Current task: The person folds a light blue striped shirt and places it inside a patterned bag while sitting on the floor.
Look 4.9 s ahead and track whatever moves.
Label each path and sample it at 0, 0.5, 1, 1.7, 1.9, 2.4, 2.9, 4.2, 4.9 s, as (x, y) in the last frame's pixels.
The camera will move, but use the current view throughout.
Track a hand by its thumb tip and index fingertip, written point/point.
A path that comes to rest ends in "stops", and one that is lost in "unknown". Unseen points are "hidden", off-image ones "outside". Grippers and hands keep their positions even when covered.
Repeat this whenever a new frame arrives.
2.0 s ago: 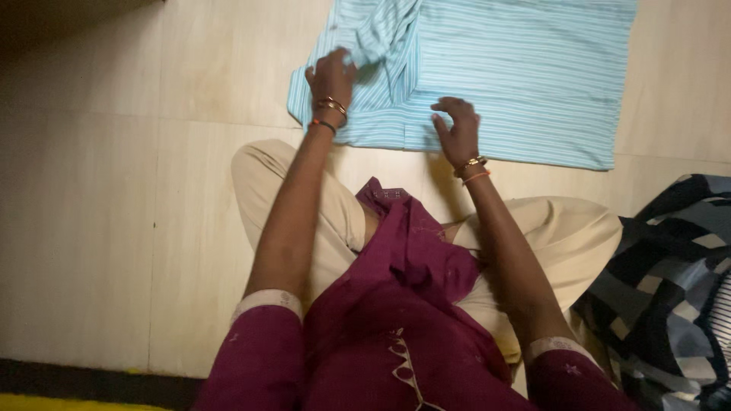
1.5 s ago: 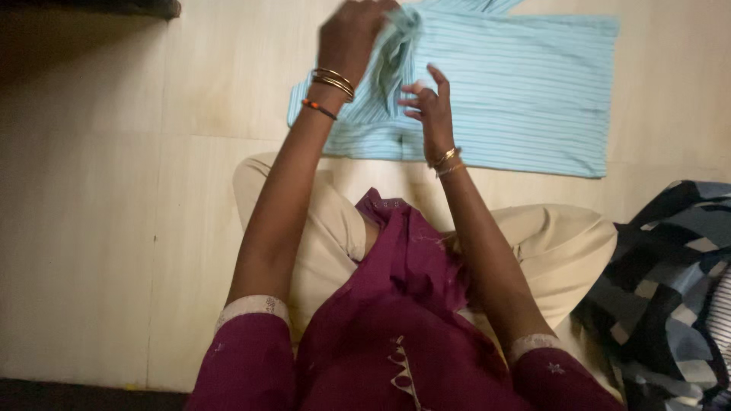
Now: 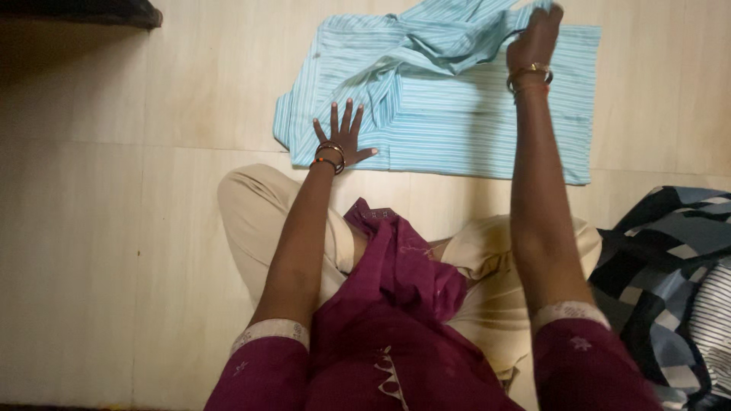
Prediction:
light blue striped shirt: (443, 98) (441, 100) (438, 104) (442, 101) (440, 100) (438, 102) (440, 102) (457, 113) (458, 114)
left hand: (377, 154)/(360, 106) (385, 124)/(366, 100) (323, 104)/(366, 91) (344, 103)/(362, 99) (341, 104)/(360, 98) (338, 100)/(358, 101) (342, 109)/(348, 112) (327, 146)/(321, 152) (327, 178)/(343, 153)

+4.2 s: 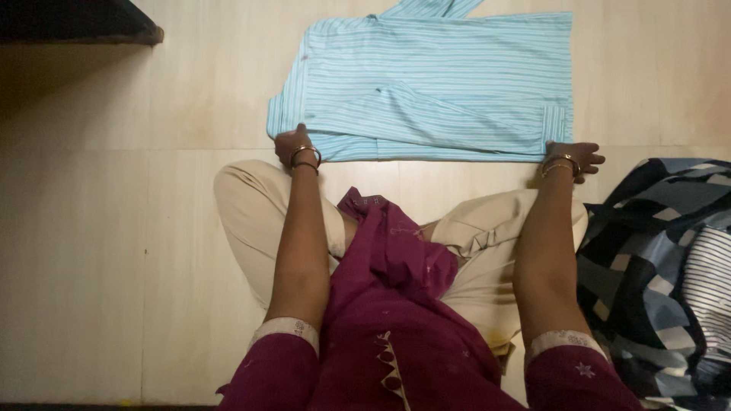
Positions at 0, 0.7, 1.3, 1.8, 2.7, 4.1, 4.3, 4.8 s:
light blue striped shirt: (428, 88) (429, 88) (422, 113) stops
left hand: (304, 127)/(299, 134) (305, 157)/(319, 133) (294, 172)/(297, 163) (408, 153)/(411, 119) (408, 170)/(412, 133) (403, 168)/(420, 140) stops
right hand: (549, 143)/(587, 149) (550, 148)/(571, 158) (546, 176)/(573, 180) (453, 130)/(468, 107) (491, 125)/(530, 115) (528, 73)/(556, 58) (546, 56)/(571, 49) outside

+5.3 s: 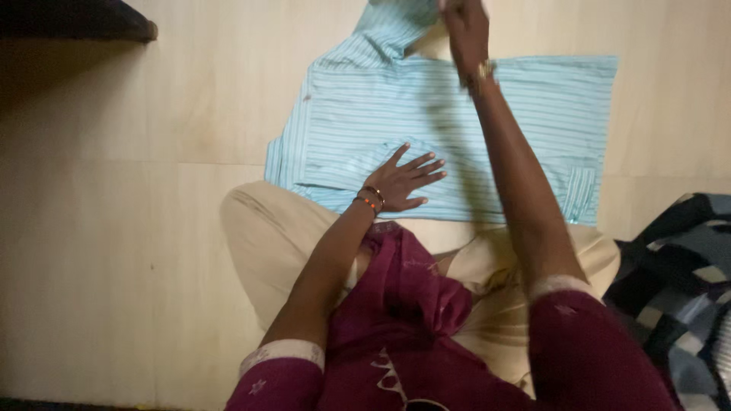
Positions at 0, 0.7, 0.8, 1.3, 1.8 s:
light blue striped shirt: (439, 135) (431, 133) (429, 135) (427, 142) (437, 162)
left hand: (426, 198)/(440, 170) (357, 112)/(319, 94) (354, 114)/(315, 89) (298, 68)/(279, 60) (258, 78)/(231, 62)

